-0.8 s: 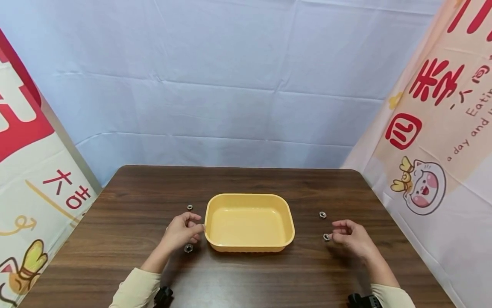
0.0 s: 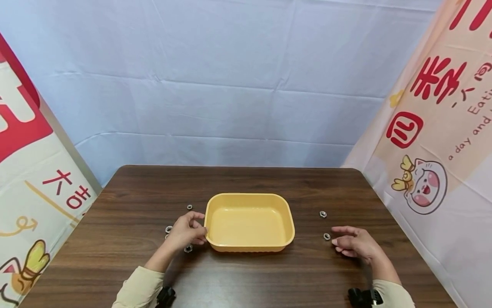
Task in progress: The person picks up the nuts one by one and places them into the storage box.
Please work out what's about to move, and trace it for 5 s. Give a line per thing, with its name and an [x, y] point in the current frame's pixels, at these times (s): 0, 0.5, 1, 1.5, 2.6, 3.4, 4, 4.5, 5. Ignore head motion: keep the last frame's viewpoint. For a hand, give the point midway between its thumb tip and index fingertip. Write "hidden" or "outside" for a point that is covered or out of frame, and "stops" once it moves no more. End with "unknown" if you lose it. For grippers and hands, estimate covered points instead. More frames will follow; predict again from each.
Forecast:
silver hex nut: [327, 236] [327, 236] [326, 236] [327, 236] [328, 223] [306, 208] [290, 204] [275, 202] [257, 207]
right hand: [337, 235] [334, 235] [330, 237] [331, 237] [334, 226] [311, 211] [295, 206] [281, 204] [265, 207]

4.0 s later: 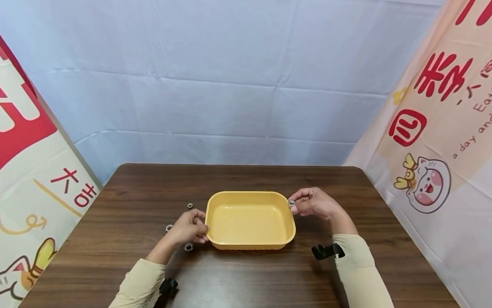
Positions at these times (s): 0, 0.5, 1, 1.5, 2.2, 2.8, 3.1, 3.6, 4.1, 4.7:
silver hex nut: [291, 203] [276, 201] [258, 206] [243, 209] [236, 217] stops
right hand: [296, 205] [282, 203] [266, 206] [252, 209] [245, 215] [245, 216] [245, 223] [255, 219] [268, 218] [288, 216]

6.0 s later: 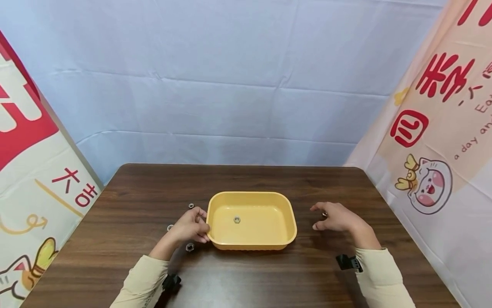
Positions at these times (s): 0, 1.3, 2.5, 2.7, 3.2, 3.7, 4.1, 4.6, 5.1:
silver hex nut: [324, 214] [324, 214] [324, 214] [326, 213] [324, 214] [328, 209] [328, 210] [321, 208] [309, 204]
right hand: [316, 220] [332, 210] [333, 213] [331, 213] [329, 215] [334, 211] [333, 213] [326, 211] [314, 206]

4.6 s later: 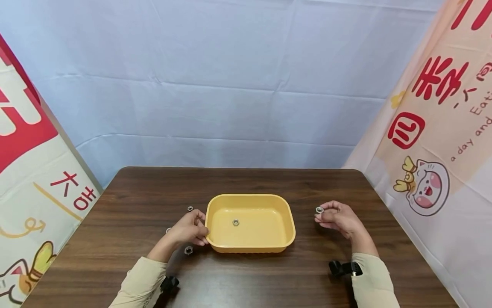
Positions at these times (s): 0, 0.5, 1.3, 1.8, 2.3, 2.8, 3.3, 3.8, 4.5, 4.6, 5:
silver hex nut: [319, 210] [308, 206] [286, 202] [273, 200] [260, 203] [249, 206] [244, 215] [246, 224] [242, 227] [241, 224] [252, 226]
right hand: [325, 213] [312, 208] [292, 204] [279, 203] [268, 204] [258, 207] [252, 216] [256, 220] [254, 224] [254, 223] [257, 218]

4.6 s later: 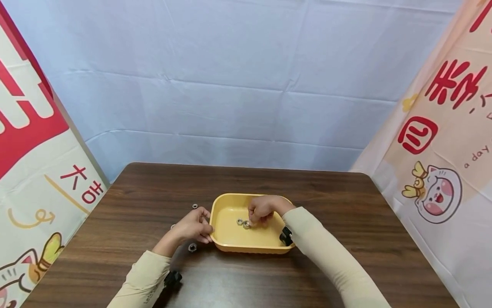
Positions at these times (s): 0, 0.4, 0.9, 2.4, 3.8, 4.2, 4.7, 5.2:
silver hex nut: [246, 224] [257, 226] stops
left hand: [218, 225] [219, 225] [219, 224] [219, 223] [219, 226] [217, 230] [213, 233] [202, 237]
right hand: [259, 223] [261, 218] [270, 219] [303, 223] stops

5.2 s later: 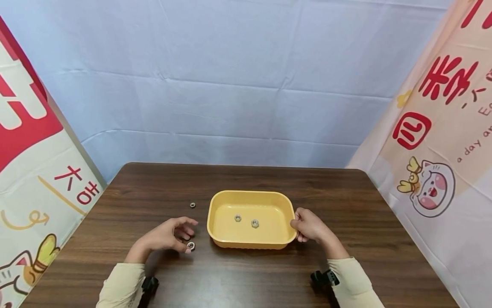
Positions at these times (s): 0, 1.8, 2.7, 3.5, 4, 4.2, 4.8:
silver hex nut: [191, 246] [191, 240] [194, 225] [211, 214] [221, 211] [226, 209] [243, 205]
left hand: [199, 237] [195, 244] [198, 229] [215, 217] [225, 213] [230, 211] [246, 206]

